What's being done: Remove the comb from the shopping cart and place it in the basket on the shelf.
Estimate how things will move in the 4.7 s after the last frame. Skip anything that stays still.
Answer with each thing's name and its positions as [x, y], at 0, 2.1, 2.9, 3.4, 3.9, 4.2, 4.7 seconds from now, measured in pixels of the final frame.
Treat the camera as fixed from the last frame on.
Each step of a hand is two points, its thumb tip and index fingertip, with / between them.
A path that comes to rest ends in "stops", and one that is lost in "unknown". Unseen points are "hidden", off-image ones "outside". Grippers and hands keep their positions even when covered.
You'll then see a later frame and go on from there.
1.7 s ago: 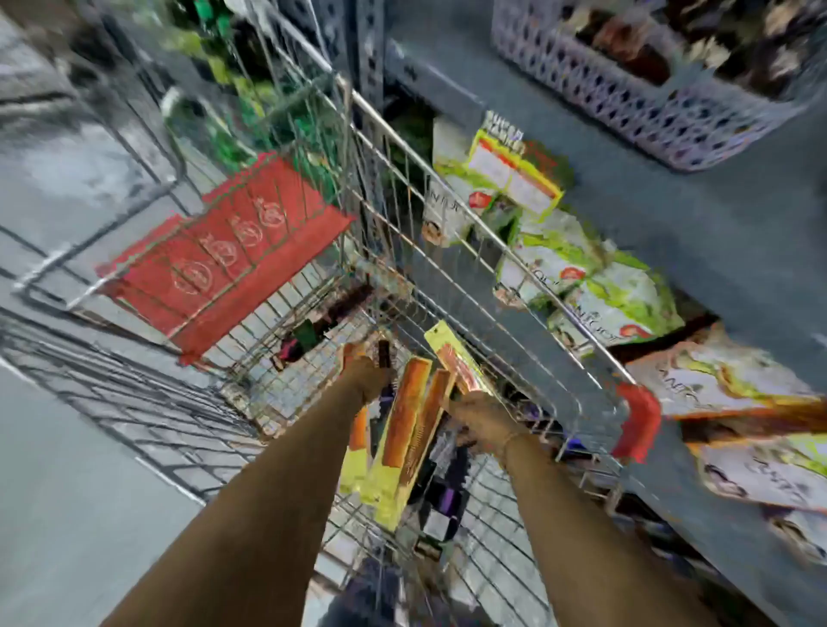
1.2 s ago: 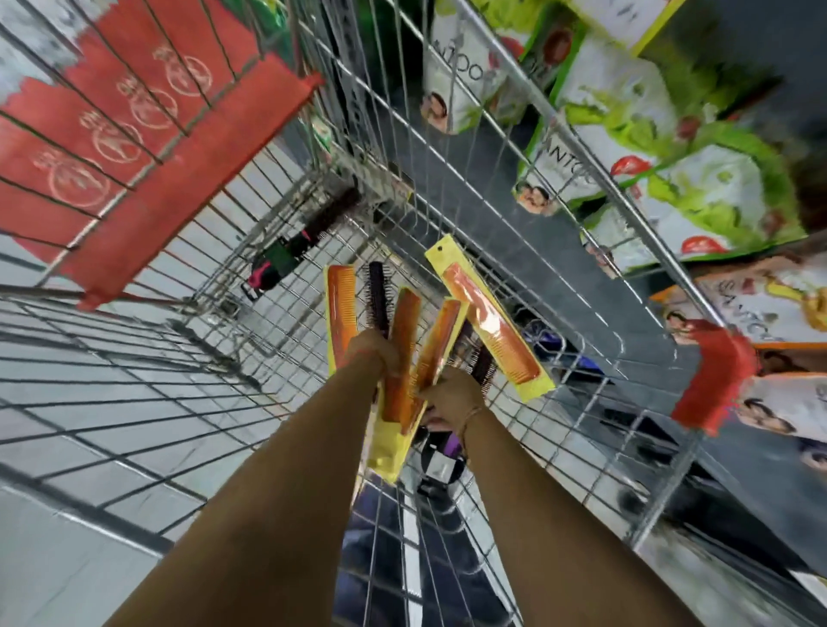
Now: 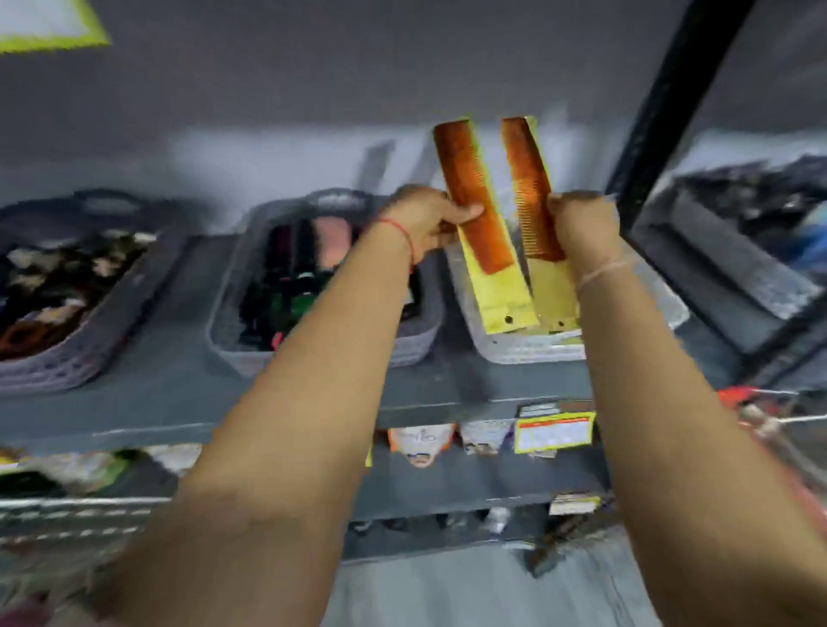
orange comb in yellow pack: [483, 226] hidden hidden [530, 273] stops
orange comb in yellow pack: [539, 222] hidden hidden [562, 292] hidden hidden hidden
orange comb in yellow pack: hidden outside outside [388, 79] [512, 236] [511, 278] [512, 273]
orange comb in yellow pack: hidden [144, 589] outside [356, 120] [583, 246] [566, 271] [561, 284]
left hand: [475, 222]/[464, 210] outside outside [335, 188]/[343, 212] [498, 238]/[486, 242] [491, 266]/[473, 255] [381, 142]/[392, 173]
right hand: [538, 193]/[545, 211] [183, 594]/[192, 567] outside [385, 186]/[398, 182] [603, 234]/[593, 238] [583, 262]/[582, 265] [399, 152]/[401, 164]

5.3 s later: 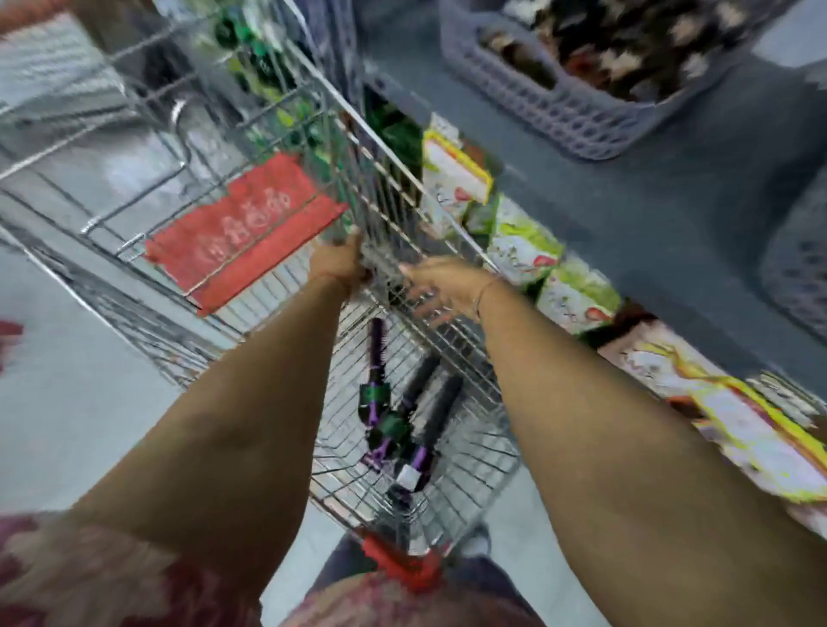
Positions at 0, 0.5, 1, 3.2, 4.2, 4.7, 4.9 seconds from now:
black and purple round hairbrush: [375, 379] [377, 372] [376, 369] outside hidden hidden hidden
black and purple round hairbrush: [402, 411] [407, 402] [404, 404] outside hidden hidden hidden
black and purple round hairbrush: [426, 445] [426, 445] [426, 445] [426, 445] [426, 445] [418, 392] [382, 346]
left hand: [361, 224]/[358, 257] [383, 387]/[360, 390] [372, 393]/[357, 386] outside [332, 256]/[331, 281] [319, 322]/[313, 330] unknown
right hand: [397, 271]/[402, 281] [397, 415]/[414, 412] [386, 406]/[404, 410] outside [391, 327]/[404, 327] [409, 386]/[433, 372] [379, 338]/[390, 329]

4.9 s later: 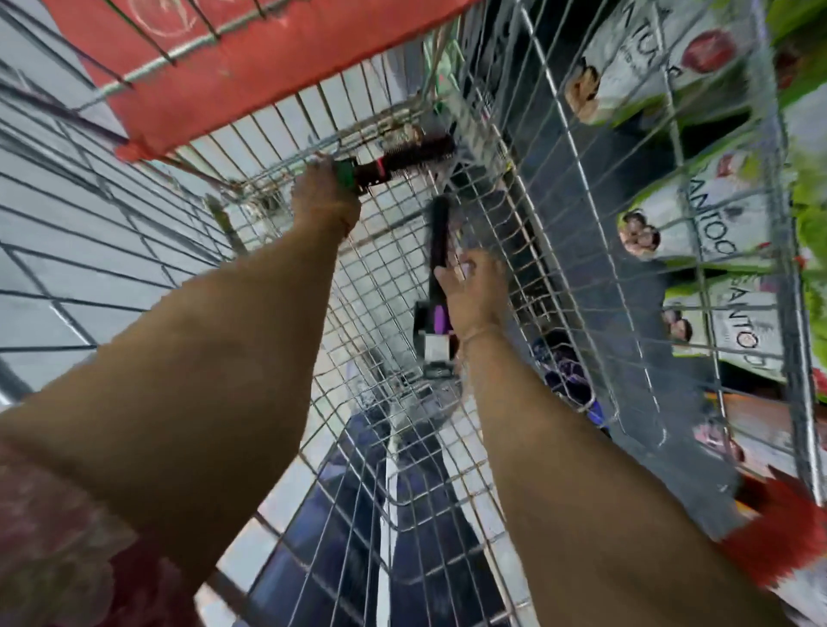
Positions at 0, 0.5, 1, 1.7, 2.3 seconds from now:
black and purple round hairbrush: [438, 287] [440, 251] [432, 270] outside hidden
black and pink round hairbrush: [383, 180] [380, 183] [370, 219] hidden hidden
right hand: [436, 269]/[456, 258] [429, 290]/[462, 268] [439, 306]/[461, 298] outside unknown

